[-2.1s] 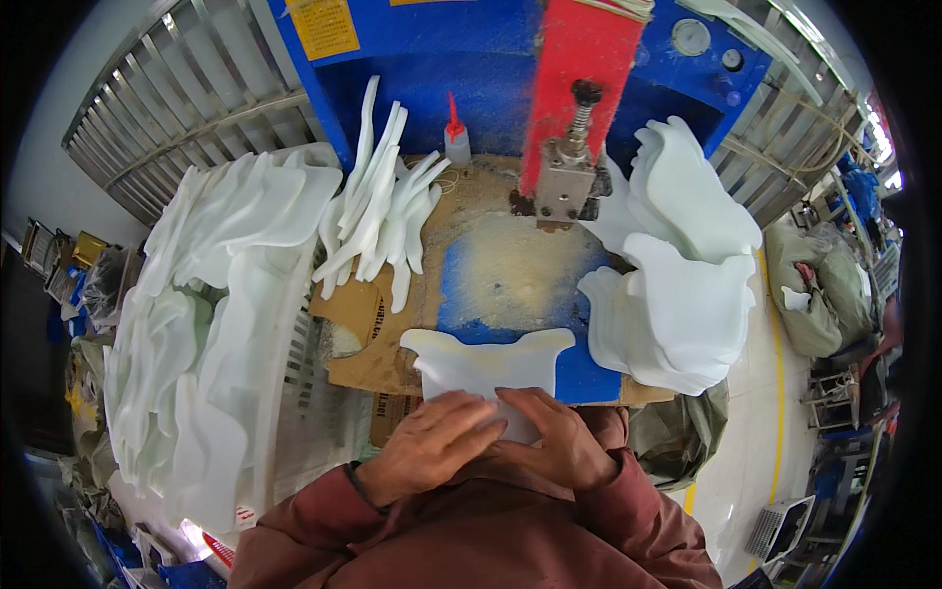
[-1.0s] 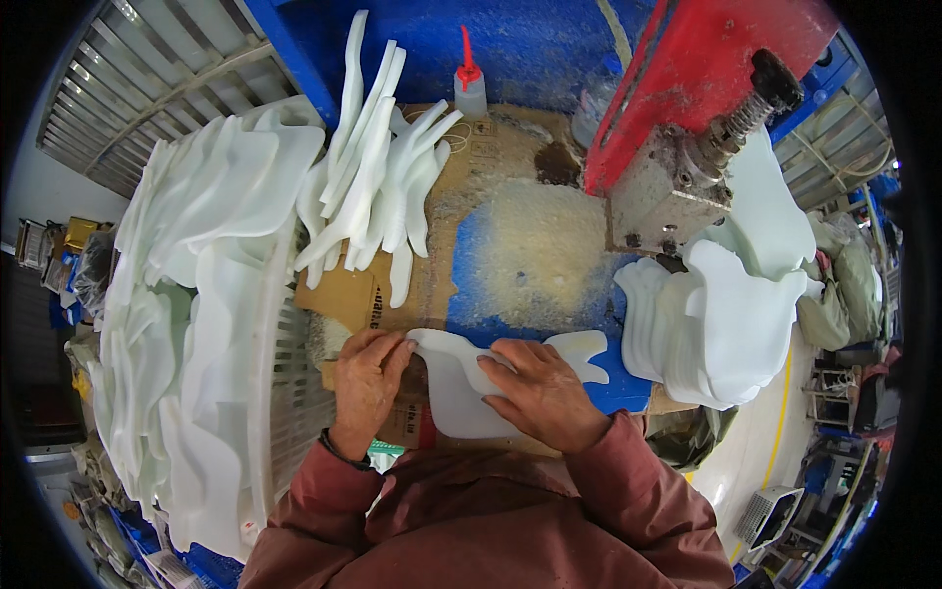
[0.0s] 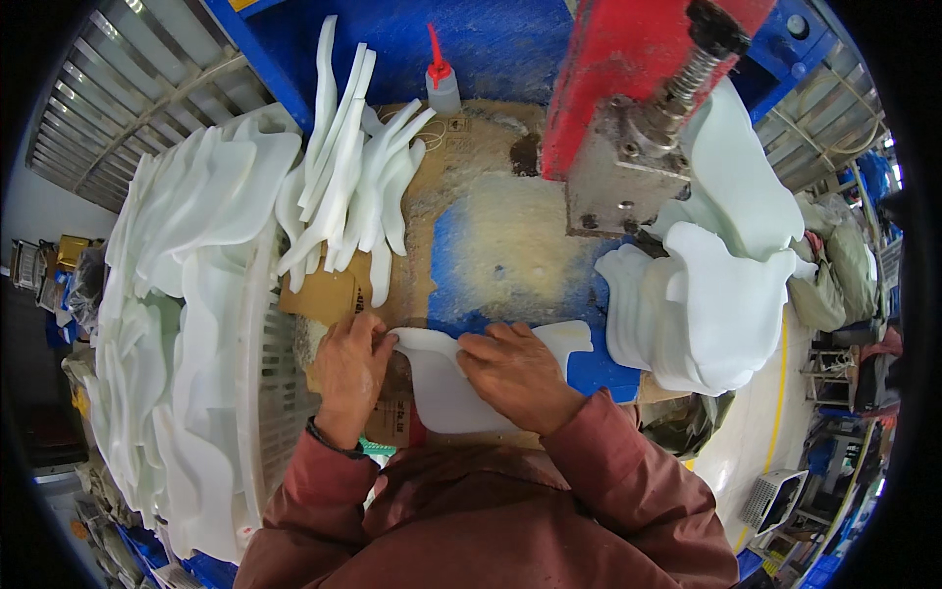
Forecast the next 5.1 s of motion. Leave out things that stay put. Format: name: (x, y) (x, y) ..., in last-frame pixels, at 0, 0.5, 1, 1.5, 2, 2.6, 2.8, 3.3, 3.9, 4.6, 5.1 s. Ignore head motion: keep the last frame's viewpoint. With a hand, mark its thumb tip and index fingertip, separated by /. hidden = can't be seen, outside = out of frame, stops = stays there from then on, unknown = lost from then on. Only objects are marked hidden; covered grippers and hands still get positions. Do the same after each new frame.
white winged foam sheet: (471, 392) (478, 397) (496, 394) (494, 396) (495, 389) (500, 382) (501, 382) (501, 381) (500, 381) (489, 375) (485, 365)
curved white foam strip: (471, 361) (484, 367) (494, 362) (492, 363) (492, 355) (496, 350) (496, 350) (495, 348) (495, 348) (482, 347) (473, 340)
left hand: (391, 337)/(382, 328) (444, 353)/(451, 336) (459, 366)/(449, 346) (460, 367)/(449, 347) (514, 365)/(515, 337) (521, 357)/(521, 339) (521, 356)/(521, 339) (521, 356)/(521, 339) (521, 355)/(518, 342) (506, 345)/(503, 334) (497, 338)/(496, 324)
right hand: (481, 375)/(472, 363) (528, 382)/(522, 355) (558, 346)/(558, 335) (555, 344)/(551, 335) (549, 339)/(549, 321) (575, 341)/(577, 331) (573, 331)/(574, 324) (578, 331)/(578, 325) (580, 328)/(585, 322) (557, 312)/(562, 308) (539, 314)/(544, 303)

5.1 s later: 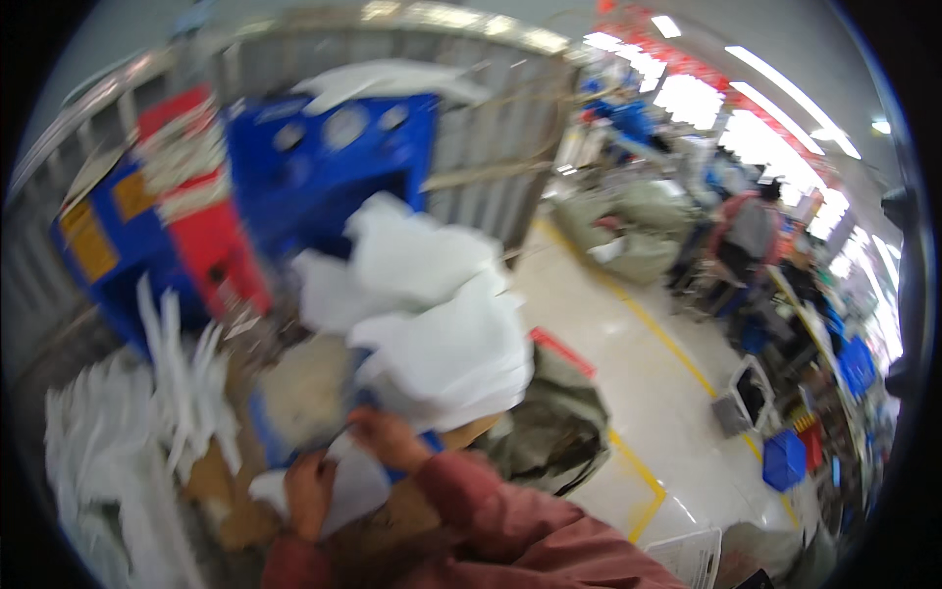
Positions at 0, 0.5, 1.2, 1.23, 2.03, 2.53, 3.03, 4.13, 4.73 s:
left hand: (330, 465)/(326, 456) (340, 466)/(332, 447) (345, 461)/(339, 454) (344, 462)/(339, 455) (339, 465)/(335, 459) (335, 467)/(330, 462) (331, 467)/(327, 461) (291, 489)/(283, 465) (319, 540)/(315, 505)
right hand: (351, 435)/(352, 426) (363, 453)/(353, 439) (368, 453)/(357, 447) (368, 453)/(357, 447) (366, 454)/(353, 450) (361, 456)/(349, 452) (357, 461)/(345, 455) (387, 444)/(378, 436) (375, 407)/(364, 388)

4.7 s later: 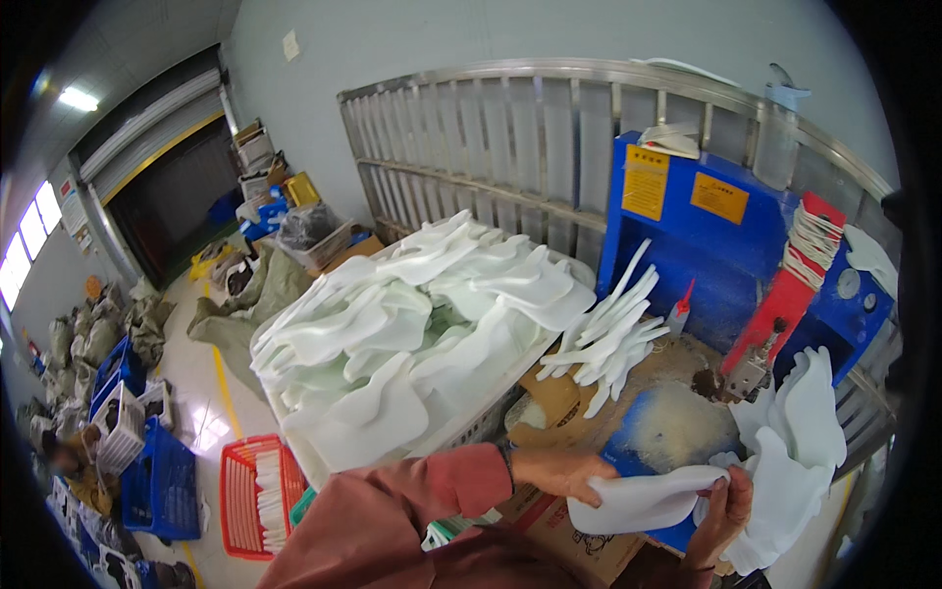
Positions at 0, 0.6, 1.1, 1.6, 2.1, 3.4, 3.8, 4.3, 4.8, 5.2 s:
white winged foam sheet: (645, 504) (490, 316) (537, 270) (544, 291) stops
curved white foam strip: (648, 487) (489, 284) (537, 252) (543, 273) stops
white winged foam sheet: (780, 493) (780, 493) (780, 493) (780, 493) (780, 493) (735, 479) (640, 484) (620, 435) (630, 433) (649, 431)
left hand: (599, 510)/(618, 491) (436, 330)/(439, 301) (507, 263)/(506, 244) (556, 239)/(565, 207) (626, 208)/(641, 175) (704, 490)/(707, 484) (608, 470)/(622, 447) (587, 418)/(594, 393) (600, 415)/(608, 390) (620, 409)/(630, 387)
right hand: (722, 483)/(730, 465) (652, 492)/(658, 467) (638, 531)/(638, 517) (614, 528)/(614, 523) (619, 539)/(627, 520) (690, 539)/(705, 511) (703, 494)/(709, 480) (680, 441)/(682, 424) (688, 441)/(691, 425) (705, 439)/(710, 425)

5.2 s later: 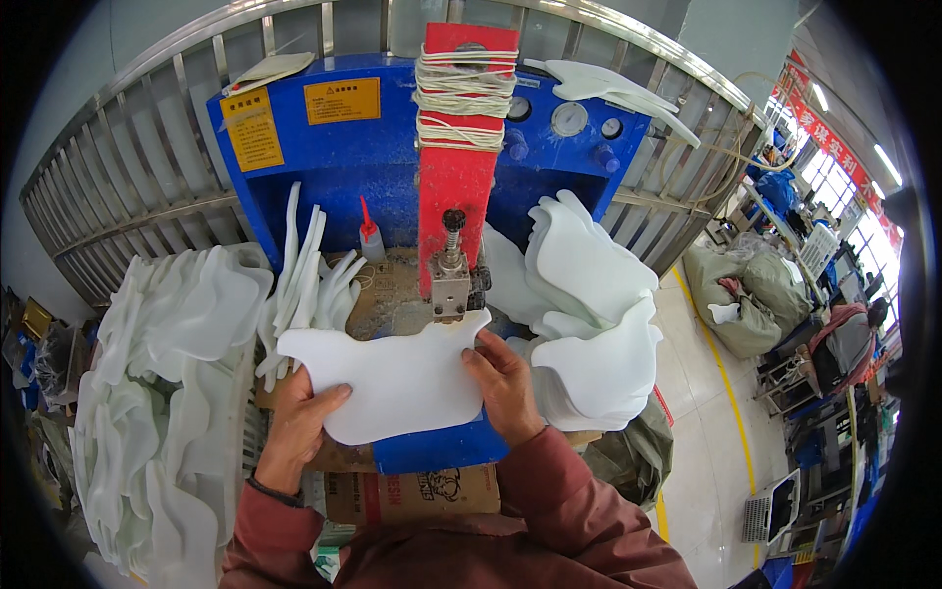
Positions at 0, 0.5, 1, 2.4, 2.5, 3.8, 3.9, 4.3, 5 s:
white winged foam sheet: (397, 383) (430, 368) (446, 345) (474, 372) (477, 373) (527, 400) (510, 408) (423, 448) (426, 452)
curved white foam strip: (299, 327) (299, 327) (299, 327) (299, 327) (299, 327) (299, 327) (299, 327) (299, 327) (358, 383)
left hand: (344, 389)/(344, 357) (379, 369)/(379, 338) (390, 345)/(394, 320) (419, 364)/(421, 342) (421, 364)/(424, 342) (468, 396)/(469, 361) (451, 407)/(450, 376) (306, 416)/(294, 393) (234, 330)/(232, 312)
right hand: (466, 355)/(463, 335) (500, 340)/(498, 320) (517, 322)/(515, 304) (552, 354)/(547, 336) (555, 356)/(550, 339) (597, 390)/(595, 375) (583, 398)/(578, 383) (484, 436)/(486, 428) (475, 447)/(474, 433)

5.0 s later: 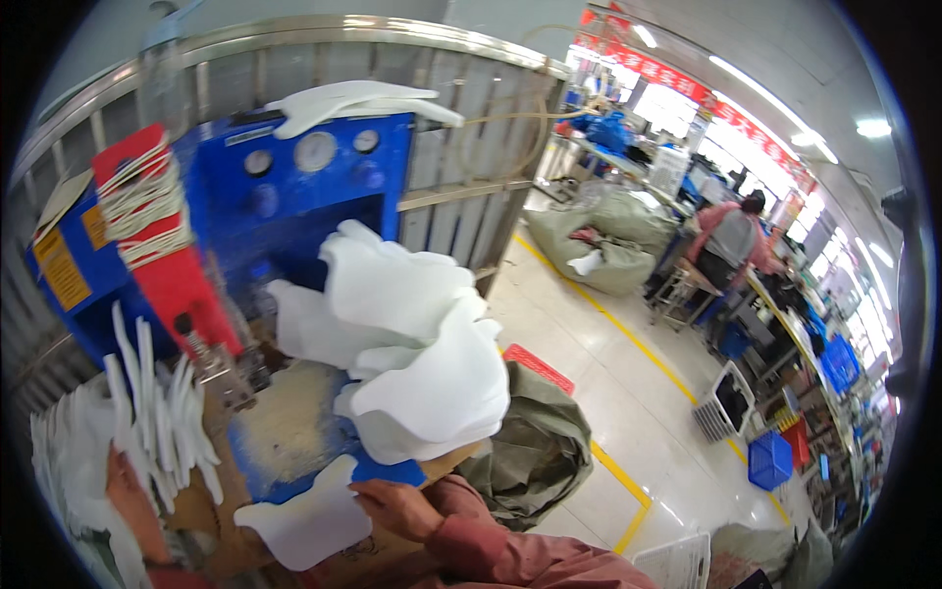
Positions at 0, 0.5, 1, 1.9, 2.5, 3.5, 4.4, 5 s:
curved white foam strip: (220, 484) (276, 506) (279, 523) (273, 519) (275, 514) (282, 510) (293, 504) (296, 505)
left hand: (122, 462)/(114, 444) (282, 544)/(282, 531) (287, 555)/(281, 540) (243, 536)/(234, 523) (241, 526)/(235, 521) (242, 519)/(232, 510) (299, 525)/(284, 511) (299, 525)/(283, 510)
right hand: (354, 502)/(347, 489) (322, 557)/(304, 510) (337, 550)/(308, 510) (321, 540)/(284, 510) (315, 534)/(285, 506) (315, 525)/(302, 513) (334, 478)/(329, 472) (332, 476)/(326, 471)

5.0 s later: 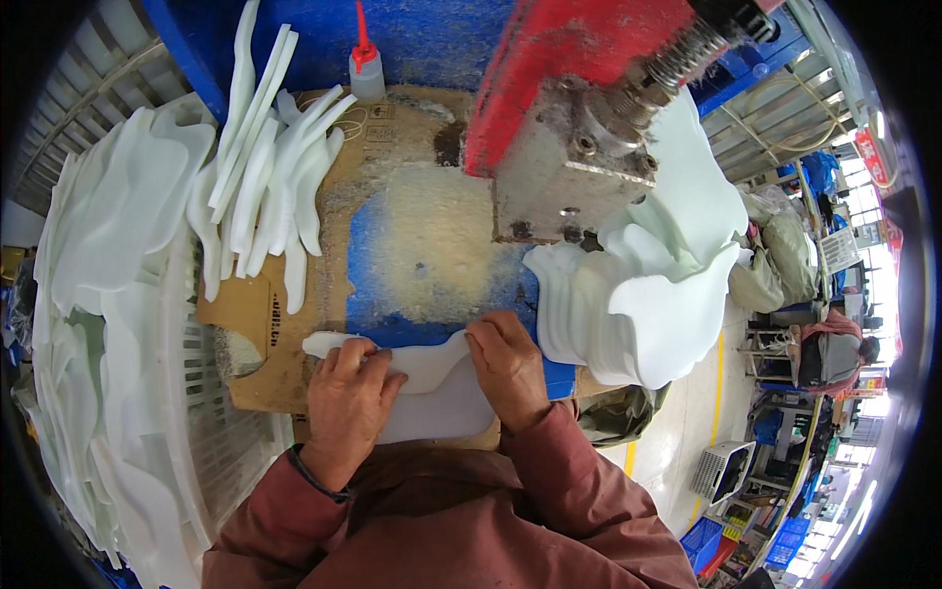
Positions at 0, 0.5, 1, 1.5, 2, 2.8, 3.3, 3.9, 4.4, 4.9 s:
white winged foam sheet: (424, 398) (414, 388) (417, 386) (418, 385) (413, 385) (453, 367) (403, 452) (115, 457) (123, 402) hidden
curved white foam strip: (421, 368) (408, 360) (413, 361) (414, 361) (410, 357) (396, 391) (382, 428) (86, 435) hidden hidden
white winged foam sheet: (674, 312) (674, 312) (674, 312) (674, 312) (674, 312) (674, 312) (674, 312) (674, 312) (675, 316) (713, 330)
left hand: (394, 380)/(385, 356) (449, 379)/(459, 350) (452, 378)/(458, 350) (454, 378)/(458, 351) (451, 378)/(462, 352) (450, 351)/(447, 305) (389, 462)/(391, 415) (80, 468)/(43, 444) (186, 485)/(147, 425) (483, 479)/(476, 388)
right hand: (474, 338)/(473, 329) (490, 340)/(492, 324) (507, 340)/(513, 331) (515, 330)/(518, 326) (513, 325)/(517, 325) (493, 343)/(497, 328) (527, 424)/(531, 377) (462, 461)/(449, 423) (613, 344)/(649, 304) (683, 350)/(711, 318)

